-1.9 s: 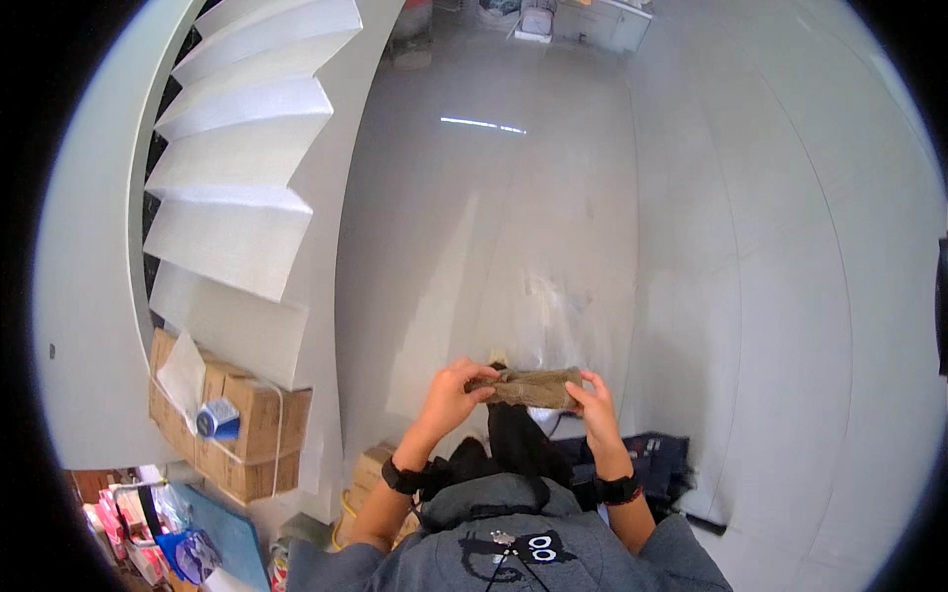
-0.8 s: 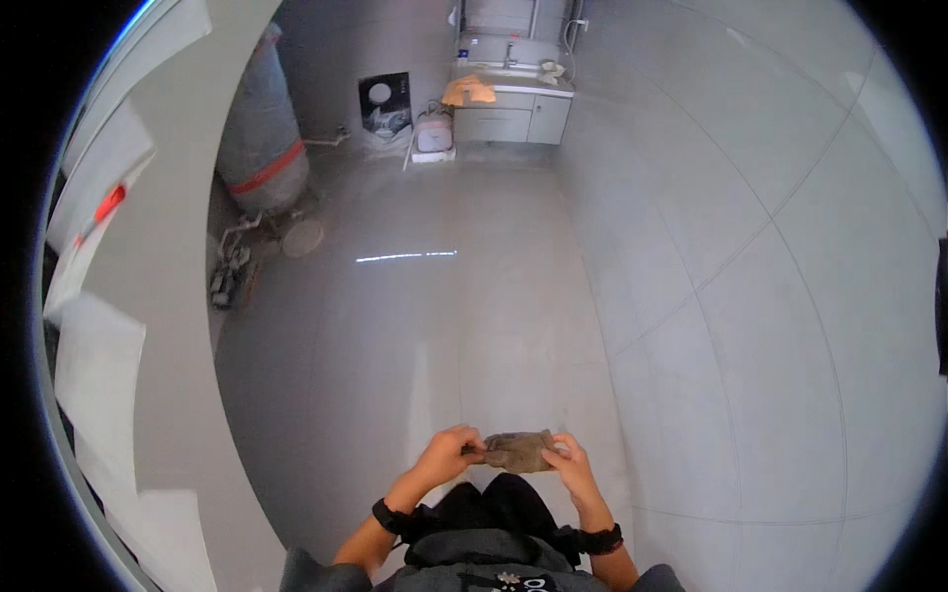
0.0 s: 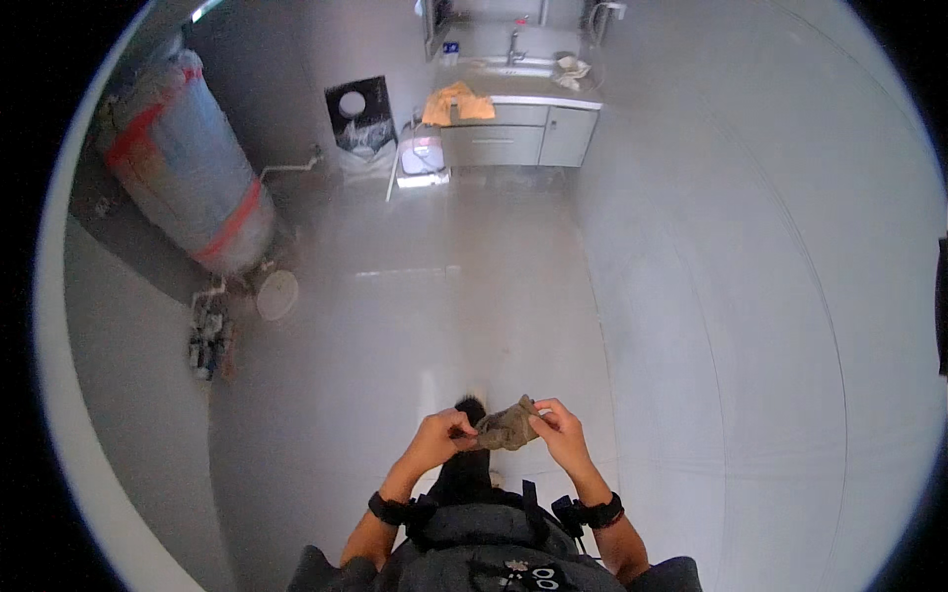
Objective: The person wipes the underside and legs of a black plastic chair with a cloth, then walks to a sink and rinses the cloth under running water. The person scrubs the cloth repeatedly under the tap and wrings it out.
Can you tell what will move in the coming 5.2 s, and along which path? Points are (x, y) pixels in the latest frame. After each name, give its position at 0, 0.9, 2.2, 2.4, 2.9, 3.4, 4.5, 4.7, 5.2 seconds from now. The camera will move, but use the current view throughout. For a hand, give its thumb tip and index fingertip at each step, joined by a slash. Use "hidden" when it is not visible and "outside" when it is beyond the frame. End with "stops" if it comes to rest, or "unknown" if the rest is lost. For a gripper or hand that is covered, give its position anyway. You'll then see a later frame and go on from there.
brown cleaning cloth: (507, 426) (536, 159) (524, 68) (531, 66) (525, 70) (524, 69) stops
left hand: (474, 442)/(471, 435) (511, 163)/(510, 159) (518, 76)/(516, 73) (526, 64)/(526, 62) (522, 68)/(521, 70) (521, 67)/(519, 69) (513, 64)/(512, 66) (519, 58)/(518, 59) (519, 57)/(517, 58)
right hand: (531, 419)/(534, 410) (562, 156)/(561, 157) (535, 61)/(532, 59) (534, 61)/(531, 59) (532, 67)/(534, 67) (534, 69)/(530, 68) (524, 57)/(525, 60) stops

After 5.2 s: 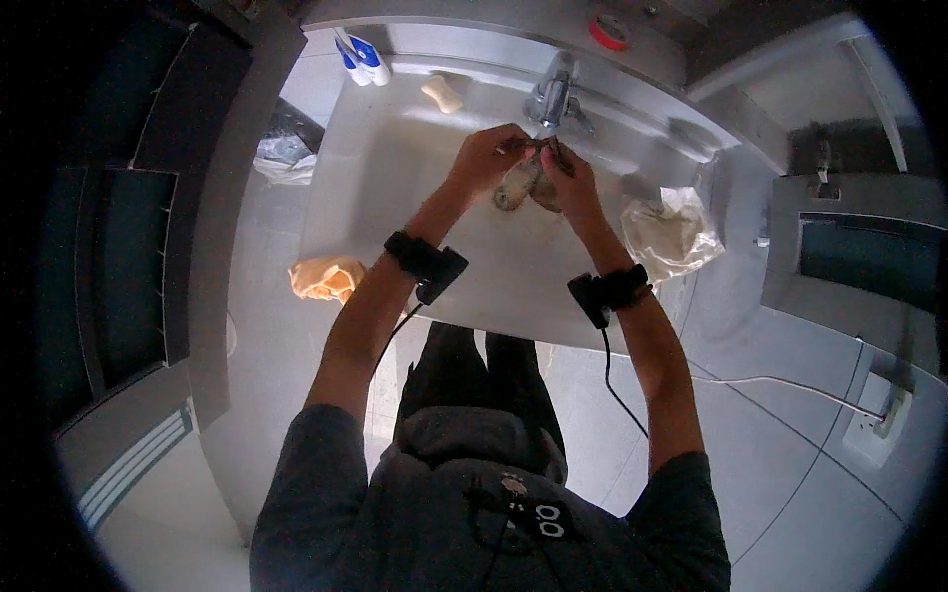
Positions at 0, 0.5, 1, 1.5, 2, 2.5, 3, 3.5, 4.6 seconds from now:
brown cleaning cloth: (527, 178) (530, 189) (556, 184) (622, 219) (639, 239) (559, 194) (515, 192) (534, 192) (525, 179)
left hand: (534, 155)/(531, 144) (538, 153)/(537, 142) (516, 142)/(524, 139) (493, 126)/(500, 123) (542, 162)/(536, 167) (538, 176)/(547, 158) (525, 162)/(536, 164) (541, 163)/(540, 181) (519, 157)/(515, 153)
right hand: (538, 159)/(544, 145) (537, 146)/(534, 148) (588, 138)/(563, 144) (699, 199)/(672, 196) (703, 216)/(679, 213) (596, 150)/(569, 154) (561, 126)/(547, 123) (541, 133)/(523, 141) (548, 148)/(545, 143)

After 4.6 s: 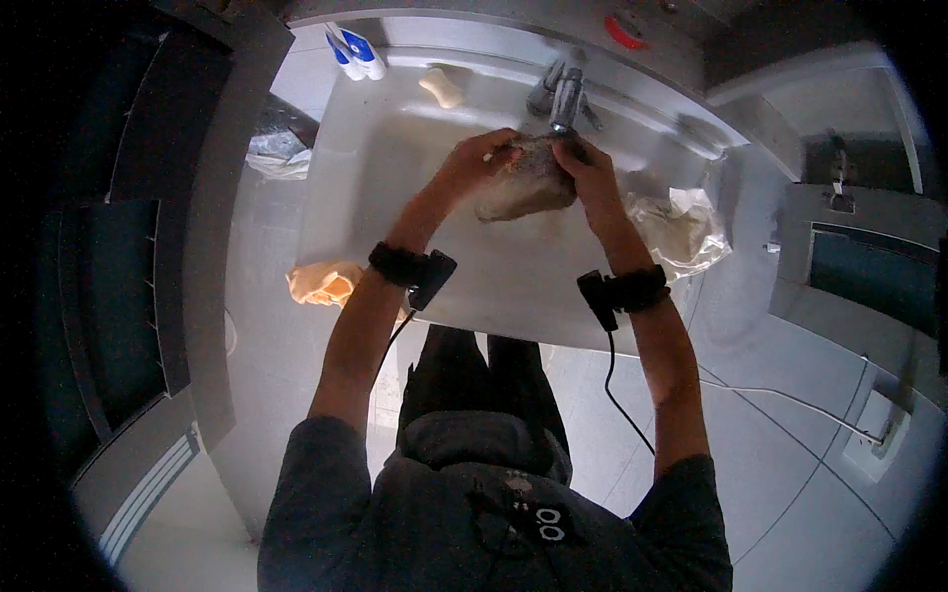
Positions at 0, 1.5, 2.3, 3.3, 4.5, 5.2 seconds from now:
brown cleaning cloth: (529, 181) (525, 173) (533, 183) (513, 193) (543, 182) (542, 173)
left hand: (522, 157)/(518, 152) (500, 156)/(500, 171) (530, 168)/(541, 187) (514, 175)/(544, 174) (523, 139)/(548, 137) (528, 152)/(529, 142)
right hand: (554, 148)/(550, 142) (556, 129)/(536, 135) (550, 140)/(531, 147) (511, 181)/(527, 159) (563, 194)/(554, 198) (560, 186)/(563, 178)

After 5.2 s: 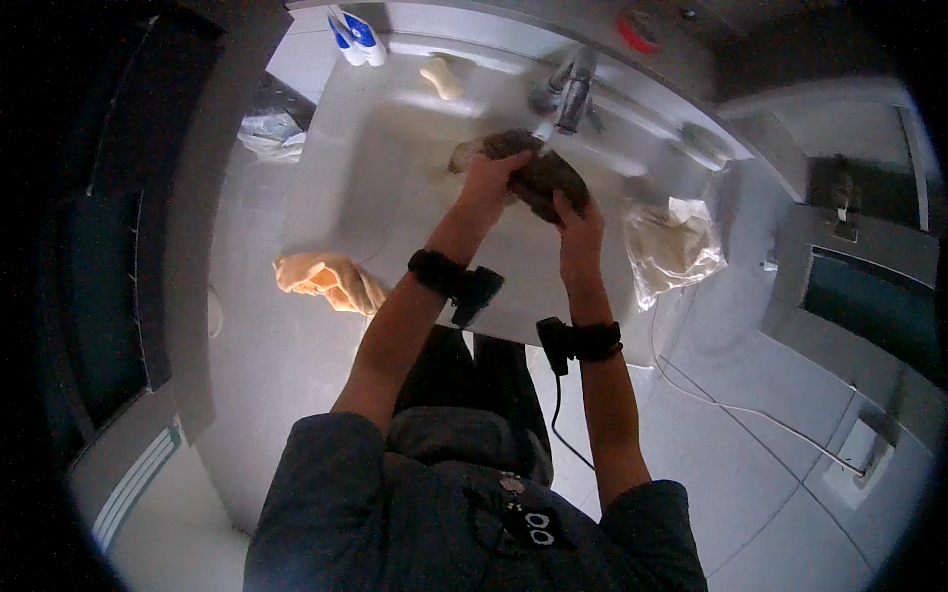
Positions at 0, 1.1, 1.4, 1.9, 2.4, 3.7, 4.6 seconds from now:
brown cleaning cloth: (539, 175) (538, 160) (531, 160) (534, 147) (503, 153) (514, 150) (541, 173)
left hand: (527, 152)/(529, 142) (516, 124)/(537, 142) (512, 124)/(529, 131) (511, 122)/(548, 123) (516, 141)/(534, 141) (547, 145)/(578, 157) (509, 136)/(531, 133)
right hand: (557, 189)/(560, 182) (533, 160)/(546, 163) (541, 147)/(546, 164) (541, 142)/(564, 135) (522, 153)/(545, 151) (564, 146)/(580, 147) (573, 188)/(558, 184)

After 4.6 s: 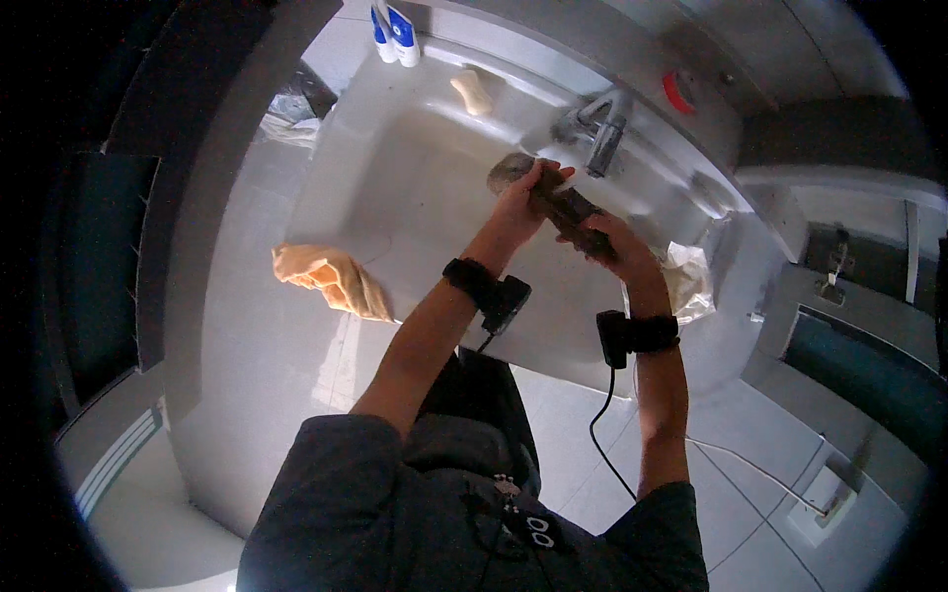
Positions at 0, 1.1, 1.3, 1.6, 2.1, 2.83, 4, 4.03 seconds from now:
brown cleaning cloth: (563, 204) (558, 200) (532, 200) (548, 206) (529, 195) (542, 192) (524, 198) (532, 199)
left hand: (538, 163)/(559, 163) (557, 184)/(574, 180) (551, 177)/(574, 179) (553, 186)/(574, 188) (499, 176)/(528, 169) (534, 178)/(556, 177) (489, 177)/(508, 167) (497, 179)/(516, 169)
right hand: (592, 225)/(577, 218) (591, 192)/(598, 185) (554, 210)/(561, 200) (575, 179)/(589, 177) (565, 157)/(558, 168) (547, 213)/(566, 193) (563, 185)/(564, 170) (566, 184)/(567, 170)

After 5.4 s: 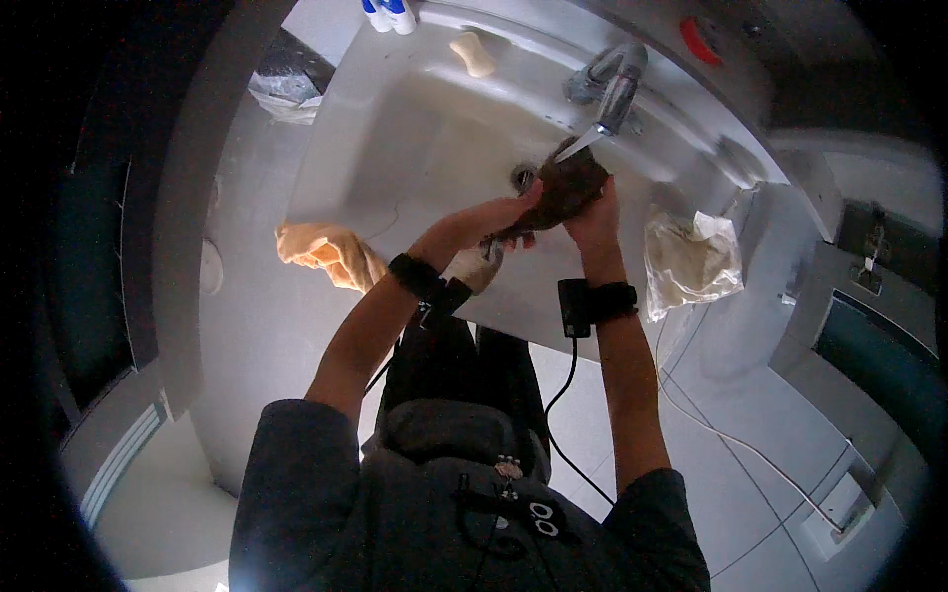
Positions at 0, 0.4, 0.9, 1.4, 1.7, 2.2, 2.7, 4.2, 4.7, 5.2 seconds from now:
brown cleaning cloth: (560, 192) (563, 182) (559, 186) (553, 173) (547, 161) (542, 167) (549, 179) (550, 182) (538, 180) (534, 187)
left hand: (541, 180)/(549, 231) (538, 156)/(542, 192) (552, 179)/(546, 186) (540, 163)/(539, 180) (528, 155)/(524, 158) (536, 167)/(521, 169) (529, 138)/(541, 163) (533, 166)/(529, 190) (487, 155)/(522, 183) (533, 159)/(551, 186)
right hand: (610, 172)/(576, 155) (594, 173)/(580, 143) (583, 155)/(571, 163) (591, 136)/(562, 139) (598, 138)/(566, 128) (577, 147)/(573, 139) (571, 163)/(563, 154) (571, 153)/(556, 140) (596, 142)/(575, 143) (557, 148)/(545, 167)

